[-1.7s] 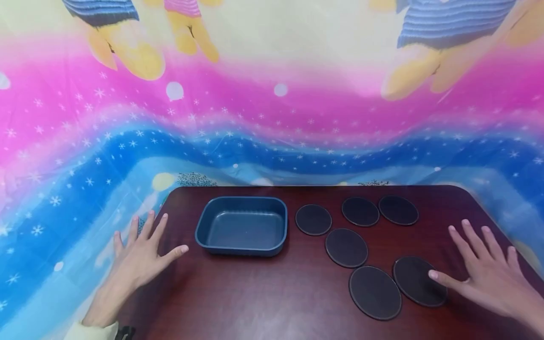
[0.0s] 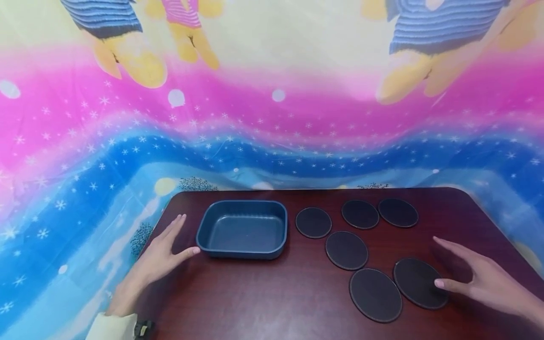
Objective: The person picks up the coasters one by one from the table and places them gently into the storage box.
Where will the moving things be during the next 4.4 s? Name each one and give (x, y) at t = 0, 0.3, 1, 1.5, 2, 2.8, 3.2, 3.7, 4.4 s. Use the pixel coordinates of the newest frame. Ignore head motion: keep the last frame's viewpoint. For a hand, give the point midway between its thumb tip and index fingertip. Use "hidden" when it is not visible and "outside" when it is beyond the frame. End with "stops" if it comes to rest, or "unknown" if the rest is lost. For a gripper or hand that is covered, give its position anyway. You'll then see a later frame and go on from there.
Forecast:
round dark brown coaster: (421, 283) (421, 283) (421, 283) (421, 283) (421, 282) (412, 268) (409, 262) (393, 248) (376, 233)
left hand: (193, 231) (197, 231) (203, 231) (208, 234) stops
right hand: (438, 259) (437, 261) (431, 262) (429, 276) (427, 274) unknown

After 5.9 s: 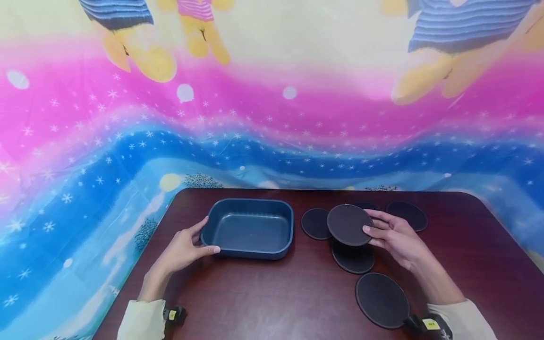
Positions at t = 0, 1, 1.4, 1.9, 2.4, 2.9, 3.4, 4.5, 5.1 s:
round dark brown coaster: (350, 225) (349, 224) (347, 225) (334, 224) (315, 218) (295, 217) (282, 218) (266, 223) (268, 226)
right hand: (367, 217) (367, 218) (365, 220) (351, 217) (331, 213) (310, 211) (295, 211) (278, 213) (276, 215)

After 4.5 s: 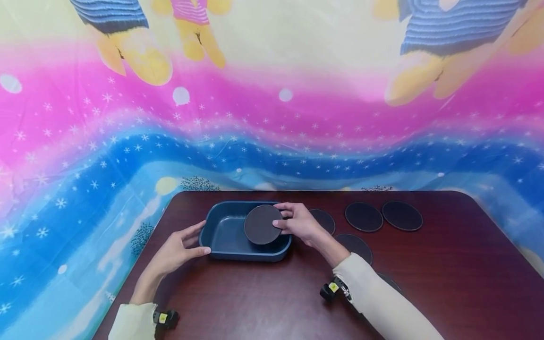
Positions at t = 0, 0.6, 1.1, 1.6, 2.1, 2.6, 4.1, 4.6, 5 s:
right hand: (276, 215) (273, 216) (285, 210) (316, 206) (351, 203) (381, 204) (419, 201) (409, 212) (418, 207)

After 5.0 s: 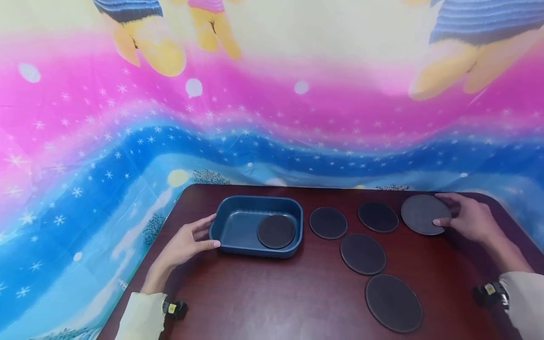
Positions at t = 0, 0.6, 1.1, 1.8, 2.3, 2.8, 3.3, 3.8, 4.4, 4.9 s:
round dark brown coaster: (426, 214) (428, 220) (427, 216) (417, 215) (402, 215) (382, 216) (362, 215) (347, 218) (332, 219) (317, 219)
right hand: (437, 209) (443, 214) (445, 215) (435, 213) (417, 210) (398, 210) (378, 209) (362, 211) (347, 212) (332, 212)

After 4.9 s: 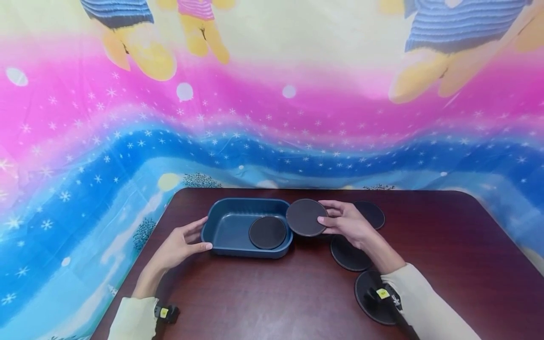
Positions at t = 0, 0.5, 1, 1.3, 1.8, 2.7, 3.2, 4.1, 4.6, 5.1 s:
round dark brown coaster: (307, 217) (294, 219) (282, 220) (278, 220) (274, 220) (267, 223) (266, 225) (266, 235) stops
right hand: (322, 211) (307, 213) (295, 213) (291, 213) (285, 213) (278, 214) (276, 215) (294, 205) (333, 202) (360, 202)

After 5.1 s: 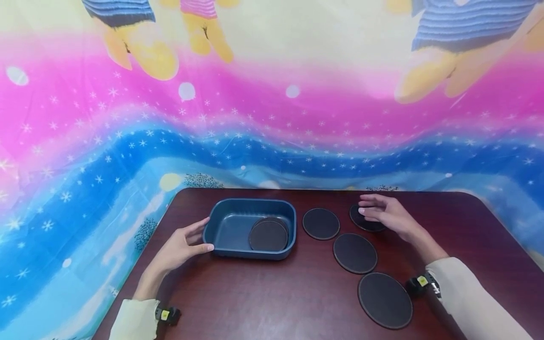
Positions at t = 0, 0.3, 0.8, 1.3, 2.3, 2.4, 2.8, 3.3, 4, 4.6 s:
round dark brown coaster: (364, 218) (364, 218) (364, 218) (364, 218) (376, 217) (378, 217) (380, 218) (380, 220) (375, 215) (370, 214)
right hand: (363, 203) (371, 204) (379, 204) (378, 204) (386, 209) (387, 210) (390, 212) (391, 212) (389, 207) (385, 208)

